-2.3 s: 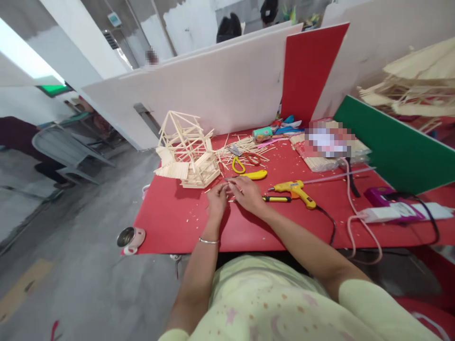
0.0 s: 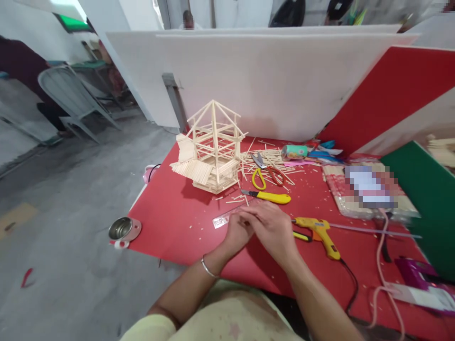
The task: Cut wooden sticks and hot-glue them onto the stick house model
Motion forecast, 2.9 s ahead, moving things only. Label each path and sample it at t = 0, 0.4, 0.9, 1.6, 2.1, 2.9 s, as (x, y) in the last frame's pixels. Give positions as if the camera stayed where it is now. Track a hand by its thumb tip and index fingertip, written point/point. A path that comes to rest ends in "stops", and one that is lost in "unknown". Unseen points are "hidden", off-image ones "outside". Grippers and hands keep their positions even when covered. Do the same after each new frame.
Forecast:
left hand: (263, 214)/(257, 222) (263, 224)/(263, 229) (236, 212)/(236, 211) (256, 227)/(255, 231) (233, 197)/(248, 198) (245, 220)/(252, 214)
right hand: (245, 208)/(240, 209) (271, 229)/(272, 236) (263, 226)/(265, 218) (253, 224)/(251, 233) (249, 224)/(246, 219) (243, 220)/(234, 216)

